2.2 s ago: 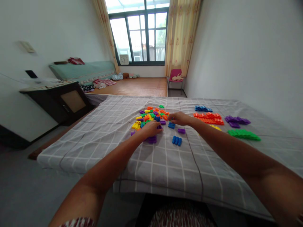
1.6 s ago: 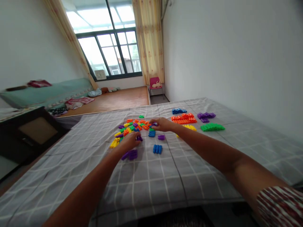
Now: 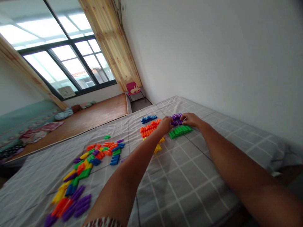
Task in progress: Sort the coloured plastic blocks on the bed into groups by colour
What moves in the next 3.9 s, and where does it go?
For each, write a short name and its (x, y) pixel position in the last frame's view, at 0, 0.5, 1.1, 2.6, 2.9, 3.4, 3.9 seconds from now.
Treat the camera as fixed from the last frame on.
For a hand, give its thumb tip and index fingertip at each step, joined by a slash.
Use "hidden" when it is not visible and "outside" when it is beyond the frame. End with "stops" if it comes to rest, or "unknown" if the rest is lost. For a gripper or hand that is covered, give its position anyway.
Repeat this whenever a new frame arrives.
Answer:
purple plastic block: (83, 205) (83, 205) (83, 205) (104, 176) (131, 146) (176, 120) (177, 119)
purple plastic block: (119, 172) (119, 172) (119, 172) (178, 116) (183, 120) stops
left hand: (172, 126)/(173, 123) (160, 127)/(161, 123) (83, 198)/(90, 189) (101, 183)/(104, 176) (131, 151)/(131, 146) (177, 125)/(175, 121) (180, 123)/(176, 120)
right hand: (184, 124)/(181, 121) (182, 116)/(182, 116) (146, 138)/(144, 136) (175, 116)/(176, 114) (185, 122)/(184, 120) (183, 123)/(183, 120) (185, 123)/(181, 120)

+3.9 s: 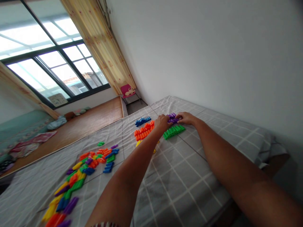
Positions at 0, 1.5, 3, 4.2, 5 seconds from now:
purple plastic block: hidden (71, 189) (122, 148) (174, 119) hidden
purple plastic block: hidden (85, 199) (179, 111) (179, 118) hidden
left hand: (173, 123)/(169, 121) (74, 191)/(78, 187) (122, 152)/(126, 147) (176, 121)/(175, 120) (105, 162)/(108, 159)
right hand: (178, 123)/(175, 120) (99, 188)/(96, 186) (178, 115)/(177, 113) (183, 119)/(178, 113) (189, 111)/(185, 108)

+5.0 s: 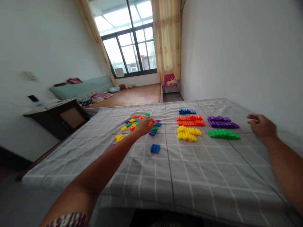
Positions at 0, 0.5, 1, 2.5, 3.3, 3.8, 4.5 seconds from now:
purple plastic block: hidden hidden (142, 123) (149, 117) (217, 114) (223, 115) (213, 117)
purple plastic block: (158, 120) (158, 120) (157, 122) (188, 112) (234, 121) (228, 123) (228, 123)
left hand: (154, 125)/(156, 124) (140, 122)/(142, 120) (139, 127)/(142, 123) (151, 120)/(151, 116) (221, 118)/(220, 113) (227, 118)/(225, 113) (181, 113)/(181, 110)
right hand: (251, 120)/(246, 115) (169, 119)/(165, 117) (158, 123)/(155, 123) (189, 117)/(185, 113) (238, 125)/(233, 117) (237, 123)/(234, 114) (237, 122)/(234, 117)

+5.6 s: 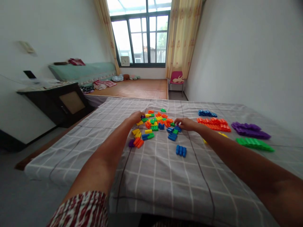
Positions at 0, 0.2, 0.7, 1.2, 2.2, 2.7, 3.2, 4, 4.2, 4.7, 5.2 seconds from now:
purple plastic block: (143, 117) (140, 118) (140, 119) (137, 110) (238, 117) (234, 123) (234, 123) hidden hidden hidden hidden
purple plastic block: (178, 125) (183, 131) (183, 134) (220, 114) (259, 132) (259, 132) hidden hidden hidden hidden hidden
left hand: (142, 120)/(144, 117) (141, 121)/(142, 117) (143, 119)/(141, 117) (140, 114)/(139, 110) (244, 121)/(245, 116) (244, 121)/(242, 114) (153, 118)/(152, 116) (150, 133)/(154, 127) (147, 125)/(151, 122) (147, 124)/(151, 123) (147, 127)/(148, 127)
right hand: (179, 127)/(175, 125) (182, 129)/(180, 129) (187, 138)/(184, 136) (220, 119)/(216, 116) (267, 129)/(264, 131) (270, 128)/(266, 130) (280, 122)/(276, 115) (173, 130)/(169, 126) (173, 123)/(170, 121) (160, 130)/(155, 130) (166, 116)/(164, 115)

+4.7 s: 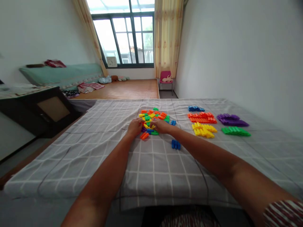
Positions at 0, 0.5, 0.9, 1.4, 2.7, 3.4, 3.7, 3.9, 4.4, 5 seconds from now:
yellow plastic block: hidden hidden hidden hidden (133, 121) (133, 120) (131, 117) (131, 117) (160, 115) (198, 122)
yellow plastic block: hidden hidden hidden hidden (139, 117) (148, 118) (158, 115) (178, 110) (214, 120) (213, 127)
left hand: (142, 123)/(145, 122) (142, 127)/(143, 126) (140, 127)/(143, 124) (142, 121)/(143, 117) (132, 123)/(135, 121) (134, 122)/(134, 116) (131, 119)/(132, 112) (133, 121)/(131, 113) (161, 119)/(160, 113) (200, 126)/(198, 120)
right hand: (155, 129)/(150, 129) (159, 114)/(157, 114) (152, 121)/(150, 115) (151, 120)/(146, 119) (143, 121)/(141, 117) (146, 121)/(149, 119) (158, 115)/(156, 113) (178, 109)/(176, 108) (216, 120)/(216, 118) (216, 131)/(220, 132)

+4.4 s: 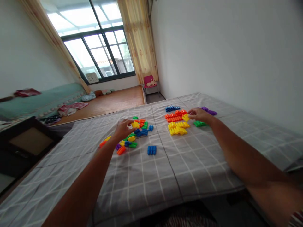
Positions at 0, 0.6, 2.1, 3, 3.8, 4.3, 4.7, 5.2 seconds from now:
yellow plastic block: (135, 125) (172, 123) (172, 125) hidden hidden hidden hidden hidden
yellow plastic block: (186, 117) (186, 124) (185, 125) hidden hidden hidden hidden hidden
yellow plastic block: hidden hidden hidden (126, 136) (119, 131) (123, 130) (127, 134) (127, 133)
green plastic block: hidden hidden hidden (117, 136) (114, 137) (107, 136) (107, 138) (107, 138)
left hand: (136, 129)/(135, 123) (173, 127)/(171, 121) (154, 125)/(155, 120) (110, 143)/(113, 140) (115, 137)/(116, 132) (107, 138)/(106, 132) (117, 142)/(118, 141) (121, 141)/(120, 139)
right hand: (188, 117)/(188, 115) (189, 127)/(192, 127) (188, 123)/(193, 125) (129, 136)/(130, 132) (118, 135)/(119, 130) (121, 130)/(120, 128) (124, 132)/(124, 133) (129, 135)/(126, 132)

